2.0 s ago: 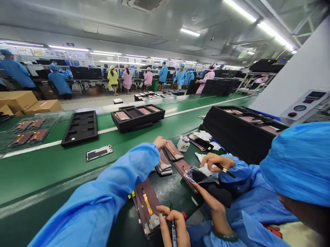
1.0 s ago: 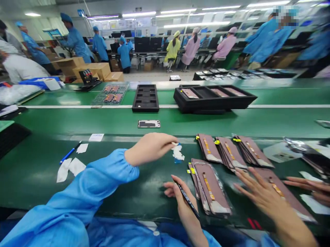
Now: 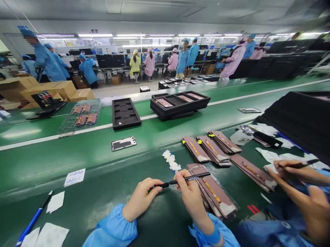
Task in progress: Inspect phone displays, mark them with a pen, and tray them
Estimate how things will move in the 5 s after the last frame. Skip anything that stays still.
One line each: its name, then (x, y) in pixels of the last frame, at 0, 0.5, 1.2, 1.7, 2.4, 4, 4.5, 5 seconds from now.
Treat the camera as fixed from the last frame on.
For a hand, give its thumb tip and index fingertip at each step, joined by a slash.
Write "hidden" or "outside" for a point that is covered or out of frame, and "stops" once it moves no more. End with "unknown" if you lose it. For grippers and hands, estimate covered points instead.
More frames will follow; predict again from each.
black marker pen: (190, 178) (172, 176) (176, 155) stops
white and black phone frame: (124, 143) (124, 143) (109, 145) (151, 169) (156, 166) (149, 173) stops
phone display with clear film: (214, 191) (214, 191) (214, 191) (209, 183) (214, 185) (162, 207) (143, 217) (147, 217)
stack of pink-backed displays: (210, 194) (210, 194) (210, 194) (205, 187) (209, 187) (159, 210) (143, 221) (148, 221)
left hand: (161, 187)/(165, 186) (160, 188)/(165, 190) (107, 151)/(101, 144) (140, 177)/(137, 164) (151, 180)/(150, 168) (160, 232)/(167, 221) (142, 241)/(148, 235) (140, 244)/outside
right hand: (177, 172)/(177, 183) (162, 174)/(153, 177) (183, 162)/(182, 155) (209, 180)/(218, 184) (218, 177)/(217, 180) (159, 201)/(154, 191) (140, 211)/(133, 203) (145, 192)/(144, 199)

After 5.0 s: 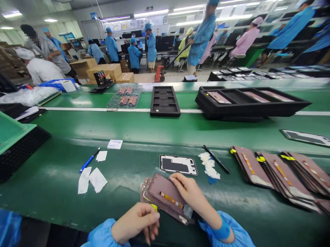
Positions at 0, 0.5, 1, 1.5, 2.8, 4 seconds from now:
phone display with clear film: (170, 198) (178, 183) (168, 168) (168, 169) (162, 164) (201, 204)
small white backing liner: hidden (184, 207) (180, 191) (183, 192) (212, 168) hidden
left hand: (161, 214)/(157, 224) (177, 184)/(178, 181) (175, 180)/(169, 172) (178, 183)/(173, 177) (169, 174)/(164, 167) (201, 222)/(205, 204)
right hand: (172, 177)/(169, 182) (194, 174)/(188, 172) (193, 192)/(191, 188) (194, 190)/(190, 190) (215, 167)/(217, 165) (203, 181)/(195, 175)

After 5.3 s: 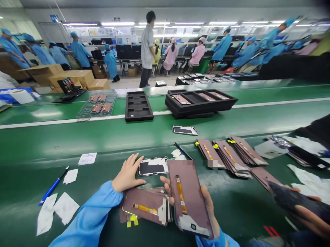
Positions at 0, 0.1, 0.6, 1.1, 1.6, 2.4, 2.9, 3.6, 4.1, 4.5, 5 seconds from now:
white and black phone frame: (153, 167) (153, 167) (153, 167) (153, 167) (153, 169) (142, 178) (149, 204) (151, 204) (152, 200) stops
phone display with clear film: (189, 198) (191, 200) (182, 210) (178, 211) (189, 204) (185, 188) (165, 191) (161, 196) (158, 198) stops
left hand: (145, 182)/(143, 158) (144, 180)/(144, 159) (161, 187)/(163, 193) (162, 187)/(161, 192) (151, 174)/(153, 166) (125, 175)/(121, 154) (135, 204)/(141, 169) (147, 209)/(147, 172) (149, 210)/(147, 173) stops
right hand: (201, 185)/(169, 181) (202, 188)/(170, 186) (193, 194)/(161, 201) (195, 201)/(162, 202) (209, 198)/(174, 190) (186, 194)/(179, 171) (167, 210)/(160, 186) (161, 212)/(155, 188) (159, 214)/(153, 191) (158, 215)/(153, 193) (159, 218)/(153, 194)

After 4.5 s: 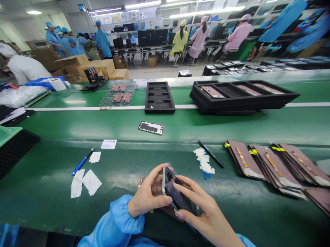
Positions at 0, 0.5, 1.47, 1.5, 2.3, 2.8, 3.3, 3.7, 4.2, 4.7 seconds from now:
white and black phone frame: (174, 193) (175, 194) (177, 197) (177, 198) (181, 201) (181, 197) (166, 183) (169, 168) (171, 162) (164, 185)
phone display with clear film: (179, 193) (178, 193) (179, 197) (180, 198) (181, 201) (180, 197) (166, 183) (169, 168) (170, 162) (164, 185)
left hand: (171, 203)/(168, 166) (172, 202)/(168, 167) (172, 209)/(170, 168) (172, 211)/(170, 168) (169, 220)/(169, 172) (166, 212)/(167, 169) (144, 158)/(153, 157) (154, 167)/(170, 172) (173, 190)/(165, 200) (154, 166)/(158, 158)
right hand: (178, 209)/(173, 187) (178, 212)/(173, 187) (180, 216)/(175, 191) (180, 216)/(176, 192) (178, 220)/(174, 194) (178, 213)/(174, 190) (189, 188)/(174, 193) (187, 188)/(178, 190) (192, 185)/(180, 187) (180, 206)/(175, 212)

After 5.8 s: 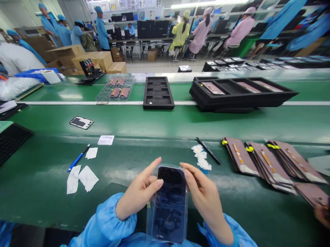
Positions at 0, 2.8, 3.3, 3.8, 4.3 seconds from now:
white and black phone frame: (170, 204) (160, 195) (191, 175) (195, 177) (188, 186)
phone display with clear film: (170, 204) (160, 195) (191, 175) (195, 177) (188, 186)
left hand: (164, 180)/(162, 161) (160, 171)/(164, 162) (164, 175)/(165, 163) (167, 176)/(171, 168) (170, 180)/(177, 175)
right hand: (185, 173)/(181, 174) (174, 188)/(165, 181) (178, 178)/(170, 176) (195, 165)/(186, 176) (190, 169)/(195, 184)

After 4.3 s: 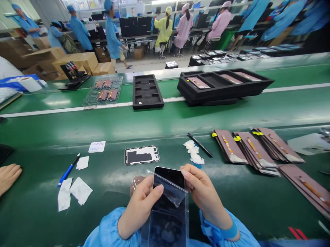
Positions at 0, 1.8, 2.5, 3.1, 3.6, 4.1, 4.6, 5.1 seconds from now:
white and black phone frame: (169, 207) hidden (106, 133) stops
phone display with clear film: (169, 207) hidden (106, 133) stops
pink-backed phone display: hidden (154, 195) (165, 177) (152, 170) (151, 172) (142, 161) (143, 162) (175, 188)
small white backing liner: hidden hidden (179, 198) (172, 183) (170, 186) (182, 182) (198, 156) hidden
right hand: (182, 170)/(189, 184) (160, 193)/(159, 181) (174, 169)/(174, 171) (180, 181)/(177, 179) (180, 180)/(177, 182) (191, 180)/(190, 185) (199, 155)/(202, 151) (190, 166)/(169, 172)

